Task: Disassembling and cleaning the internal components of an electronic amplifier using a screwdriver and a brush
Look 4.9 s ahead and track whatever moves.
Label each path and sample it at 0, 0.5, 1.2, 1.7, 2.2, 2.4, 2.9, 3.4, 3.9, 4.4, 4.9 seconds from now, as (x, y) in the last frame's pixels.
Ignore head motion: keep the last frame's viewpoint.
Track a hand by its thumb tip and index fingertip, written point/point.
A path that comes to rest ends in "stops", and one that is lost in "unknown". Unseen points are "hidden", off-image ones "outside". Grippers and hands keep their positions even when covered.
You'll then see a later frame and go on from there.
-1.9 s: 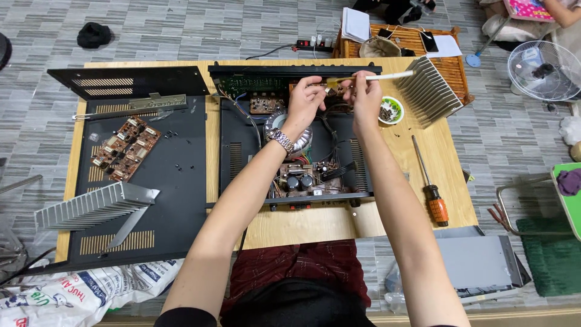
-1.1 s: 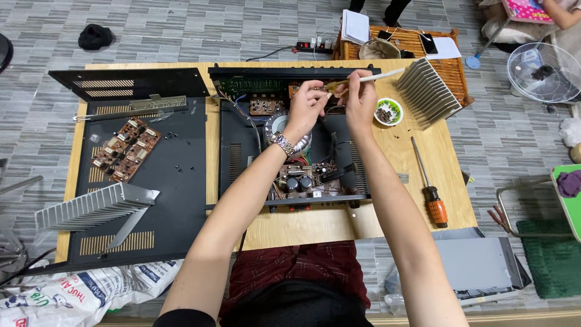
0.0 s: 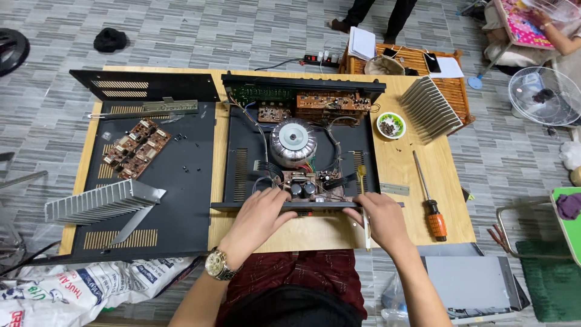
white toothbrush with yellow bristles: (364, 207) (363, 216) (372, 236) (370, 104) (371, 104) (367, 104) (364, 103) (367, 104) (370, 105) (374, 104) (370, 101)
open black amplifier chassis: (300, 148) (301, 151) (304, 176) stops
left hand: (293, 214)/(288, 201) (288, 219)/(283, 213) (300, 245)/(289, 241) (334, 132)/(333, 123) (332, 137)/(329, 132) (335, 138)/(331, 133) (334, 132)/(333, 134) (335, 130)/(334, 131) (336, 133)/(335, 128) stops
right hand: (345, 210)/(355, 204) (343, 216)/(356, 214) (352, 237)/(361, 232) (357, 95)/(355, 91) (362, 99)/(347, 113) (357, 100)/(348, 115) (353, 102)/(350, 118) (357, 101)/(348, 119) (364, 98)/(352, 116) (369, 97)/(355, 115) (359, 100)/(352, 114)

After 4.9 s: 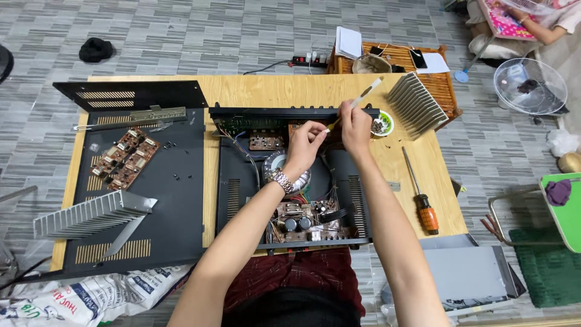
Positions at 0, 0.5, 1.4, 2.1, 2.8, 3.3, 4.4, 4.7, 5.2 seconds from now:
left hand: (325, 133)/(326, 129) (325, 133)/(325, 129) (327, 172)/(349, 166) (365, 158)/(369, 160) (326, 132)/(319, 132) (324, 133)/(325, 129) (323, 131)/(327, 126) (321, 131)/(326, 127) (321, 133)/(322, 129)

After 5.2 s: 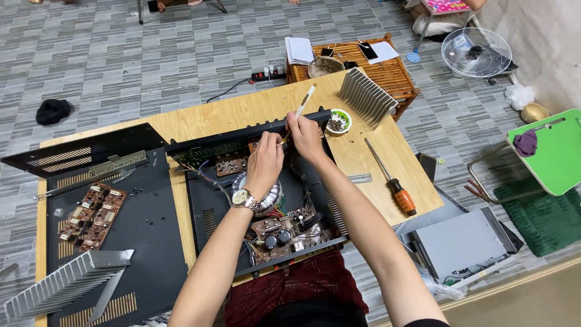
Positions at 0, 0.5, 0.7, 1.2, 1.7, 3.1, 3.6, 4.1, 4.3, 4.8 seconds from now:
right hand: (289, 113)/(287, 130) (290, 111)/(289, 127) (288, 112)/(288, 128) (292, 110)/(289, 128) (291, 110)/(288, 129) (291, 105)/(290, 118) (294, 104)/(290, 122) stops

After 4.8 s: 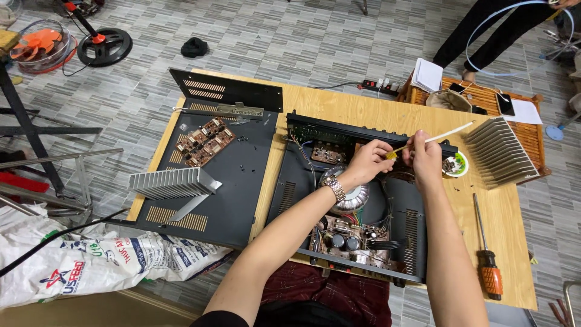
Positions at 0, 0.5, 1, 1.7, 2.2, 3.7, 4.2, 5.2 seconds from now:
right hand: (420, 129)/(408, 141) (421, 128)/(409, 141) (420, 130)/(415, 138) (420, 129)/(408, 144) (428, 127)/(415, 140) (420, 132)/(414, 136) (414, 134)/(408, 141) (433, 132)/(424, 140)

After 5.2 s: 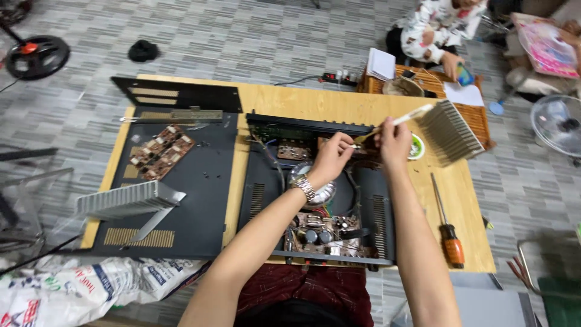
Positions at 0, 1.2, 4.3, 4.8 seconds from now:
white toothbrush with yellow bristles: (392, 124) (379, 124) hidden hidden
small white wire connector: (353, 146) (369, 143) (367, 147) (365, 146)
left hand: (352, 148)/(352, 141) (366, 144)/(364, 142) (367, 147)/(370, 153) (366, 148)/(368, 151)

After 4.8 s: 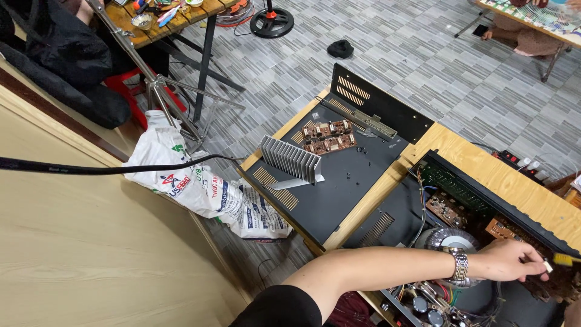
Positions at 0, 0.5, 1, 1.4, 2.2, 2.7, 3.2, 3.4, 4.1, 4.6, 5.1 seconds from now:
small white wire connector: (547, 266) (547, 265) (545, 265) (544, 263) (543, 259) (546, 263) (543, 261) (542, 261) (537, 257) (539, 262) (543, 263)
left hand: (548, 268)/(545, 274) (547, 267)/(546, 272) (544, 266)/(543, 271) (543, 263)/(540, 267) (543, 261)/(541, 258) (549, 264)/(544, 263) (544, 264)/(542, 263) (541, 264)/(540, 262) (537, 260)/(538, 260) (536, 260)/(537, 259) (544, 265)/(542, 262)

